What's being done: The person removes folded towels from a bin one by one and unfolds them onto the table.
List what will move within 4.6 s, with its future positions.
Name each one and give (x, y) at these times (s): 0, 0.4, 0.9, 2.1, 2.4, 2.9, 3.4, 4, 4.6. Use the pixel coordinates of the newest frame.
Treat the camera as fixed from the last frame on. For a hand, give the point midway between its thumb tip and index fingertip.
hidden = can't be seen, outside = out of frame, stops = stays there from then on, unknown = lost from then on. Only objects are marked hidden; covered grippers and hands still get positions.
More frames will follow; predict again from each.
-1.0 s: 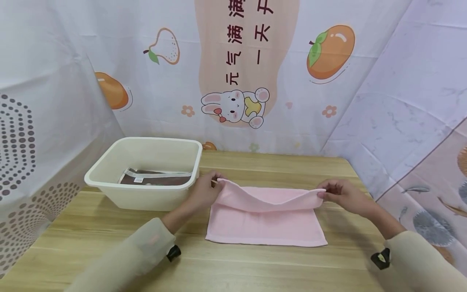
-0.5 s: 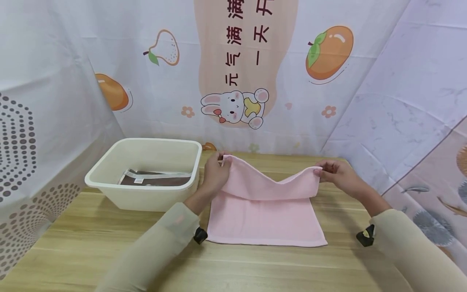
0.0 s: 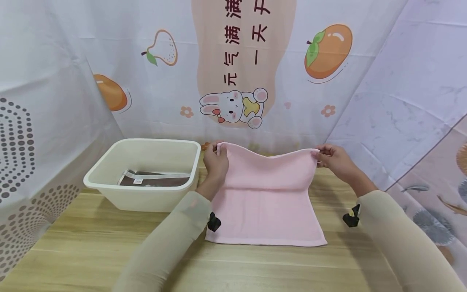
left hand: (221, 144) (220, 143) (216, 147) (215, 151) (216, 149) (222, 144) (234, 133) (237, 109) (218, 116)
right hand: (313, 152) (306, 146) (298, 145) (295, 150) (294, 149) (295, 146) (290, 140) (267, 137) (246, 142)

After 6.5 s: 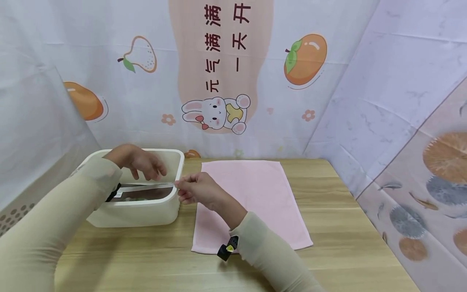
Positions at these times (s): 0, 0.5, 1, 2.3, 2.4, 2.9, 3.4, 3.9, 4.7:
brown and green striped panda towel: (142, 194) (142, 194) (141, 194) (138, 192) (137, 191) (134, 184) (131, 170) (138, 143) (144, 118)
left hand: (158, 179) (155, 186) (153, 189) (140, 184) (140, 181) (136, 168) (135, 149) (133, 120) (149, 88)

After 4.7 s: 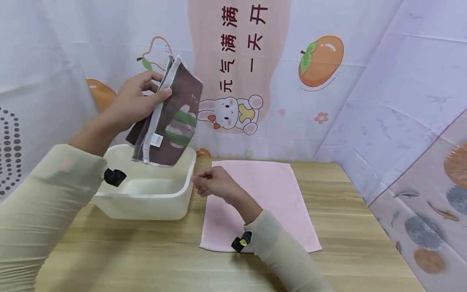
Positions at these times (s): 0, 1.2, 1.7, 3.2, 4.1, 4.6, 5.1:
brown and green striped panda towel: (168, 116) (219, 157) (239, 182) (232, 217) (228, 229) stops
left hand: (167, 87) (214, 129) (234, 154) (218, 207) (207, 219) (208, 229) (212, 212)
right hand: (189, 183) (250, 179) (263, 184) (241, 200) (238, 221) (238, 225) (237, 210)

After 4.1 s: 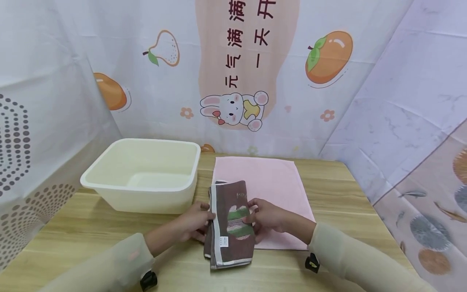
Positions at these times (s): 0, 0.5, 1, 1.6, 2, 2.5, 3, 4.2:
brown and green striped panda towel: (231, 224) (230, 225) (230, 225) (221, 235) (215, 238) (215, 239) (215, 238) (226, 235)
left hand: (211, 214) (211, 224) (216, 207) (209, 211) (200, 216) (194, 232) (196, 236) (197, 236)
right hand: (241, 217) (241, 221) (241, 206) (235, 215) (231, 218) (225, 216) (198, 223) (257, 222)

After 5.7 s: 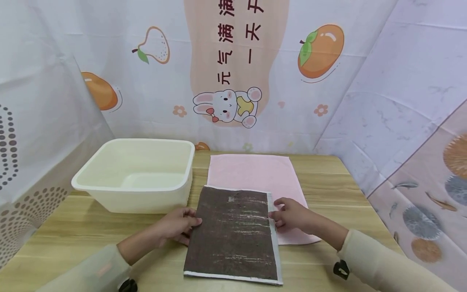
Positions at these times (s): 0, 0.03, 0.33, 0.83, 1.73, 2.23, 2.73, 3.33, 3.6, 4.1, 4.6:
brown and green striped panda towel: (233, 233) (234, 233) (233, 233) (236, 232) (265, 220) (301, 224) (328, 225) (328, 231) stops
left hand: (198, 224) (198, 224) (199, 223) (201, 220) (228, 206) (265, 210) (293, 212) (290, 226) (287, 223) (305, 220) (336, 231)
right hand: (270, 213) (269, 213) (264, 218) (267, 214) (293, 197) (319, 200) (346, 203) (355, 214) (356, 217) stops

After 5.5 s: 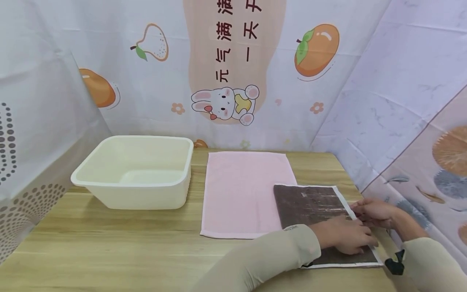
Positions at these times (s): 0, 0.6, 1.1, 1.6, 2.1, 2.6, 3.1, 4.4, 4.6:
brown and green striped panda towel: (324, 225) (324, 225) (325, 225) (323, 225) (322, 226) (324, 227) (321, 228) (287, 229) (285, 229)
left hand: (374, 253) (374, 253) (368, 248) (366, 243) (345, 240) (313, 243) (275, 239) (203, 254) (198, 258)

